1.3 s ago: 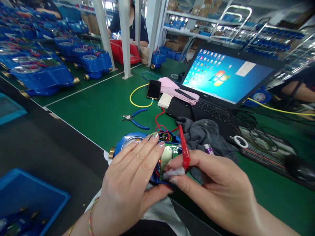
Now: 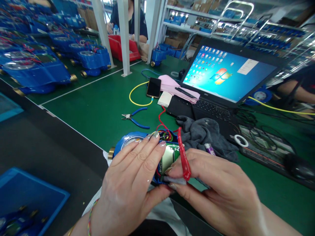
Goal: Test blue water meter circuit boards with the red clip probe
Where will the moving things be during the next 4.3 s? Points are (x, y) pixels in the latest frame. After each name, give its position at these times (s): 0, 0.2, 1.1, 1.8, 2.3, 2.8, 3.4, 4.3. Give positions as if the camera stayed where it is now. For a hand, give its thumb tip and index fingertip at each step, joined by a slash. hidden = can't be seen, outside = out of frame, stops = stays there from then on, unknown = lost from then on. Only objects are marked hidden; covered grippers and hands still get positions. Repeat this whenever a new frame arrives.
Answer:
red clip probe: (185, 173) (183, 172) (181, 167) stops

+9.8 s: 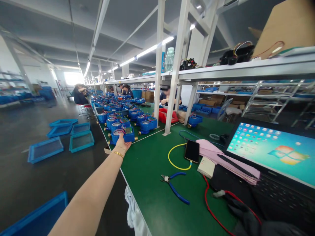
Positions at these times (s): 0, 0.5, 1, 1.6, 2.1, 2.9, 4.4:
blue water meter: (123, 135) (150, 182) (163, 205) (171, 213) (168, 206) (168, 208) (175, 219)
blue-handled cutting pliers: (173, 183) (173, 183) (185, 189) (201, 191) (242, 180) (237, 213) (196, 221)
left hand: (123, 134)/(127, 137) (143, 181)/(152, 191) (156, 207)/(170, 226) (158, 189)/(155, 197) (175, 176)/(164, 180) (170, 175)/(168, 180) (170, 182)/(169, 188)

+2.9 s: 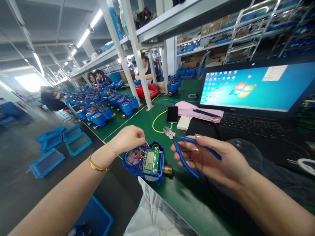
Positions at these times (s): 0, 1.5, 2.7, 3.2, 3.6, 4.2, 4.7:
red clip probe: (195, 137) (195, 137) (195, 137) (192, 135) (228, 86) (169, 144) (172, 144)
blue water meter: (145, 163) (145, 167) (148, 162) (149, 162) (147, 162) (139, 163) (137, 166)
blue-handled cutting pliers: (185, 146) (159, 161) (175, 142) stops
left hand: (143, 141)/(143, 145) (138, 144)/(139, 149) (153, 177)/(149, 145) (154, 176)/(150, 146) (154, 177)/(148, 147) (159, 168)/(156, 158) (134, 163)/(139, 177)
right hand: (192, 137)/(193, 151) (158, 153)/(160, 163) (217, 144)/(210, 145) (194, 134)/(192, 133) (228, 87)/(234, 79) (162, 148)/(173, 142) (159, 155)/(162, 152)

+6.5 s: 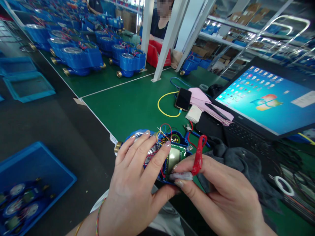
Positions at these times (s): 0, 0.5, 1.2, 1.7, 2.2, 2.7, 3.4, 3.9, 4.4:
red clip probe: (193, 171) (193, 172) (194, 165) (196, 167) (194, 171) (190, 167) (192, 166) (193, 167) (197, 164)
left hand: (175, 179)/(170, 148) (175, 179)/(170, 148) (176, 178)/(169, 147) (175, 177)/(169, 147) (171, 172)/(171, 145) (163, 170)/(169, 145) (170, 171)/(172, 145) (173, 174)/(172, 146) (176, 174)/(171, 147)
right hand: (179, 174)/(176, 175) (179, 173)/(175, 177) (180, 170)/(178, 172) (180, 171)/(177, 173) (177, 174)/(175, 175) (178, 172)/(177, 177) (177, 172)/(176, 173) (182, 175)/(174, 168) (182, 172)/(178, 172)

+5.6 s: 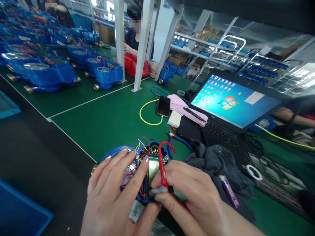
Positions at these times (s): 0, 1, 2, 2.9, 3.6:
left hand: (148, 192)/(148, 164) (149, 191)/(148, 165) (155, 195)/(150, 165) (150, 192)/(149, 166) (148, 191)/(148, 165)

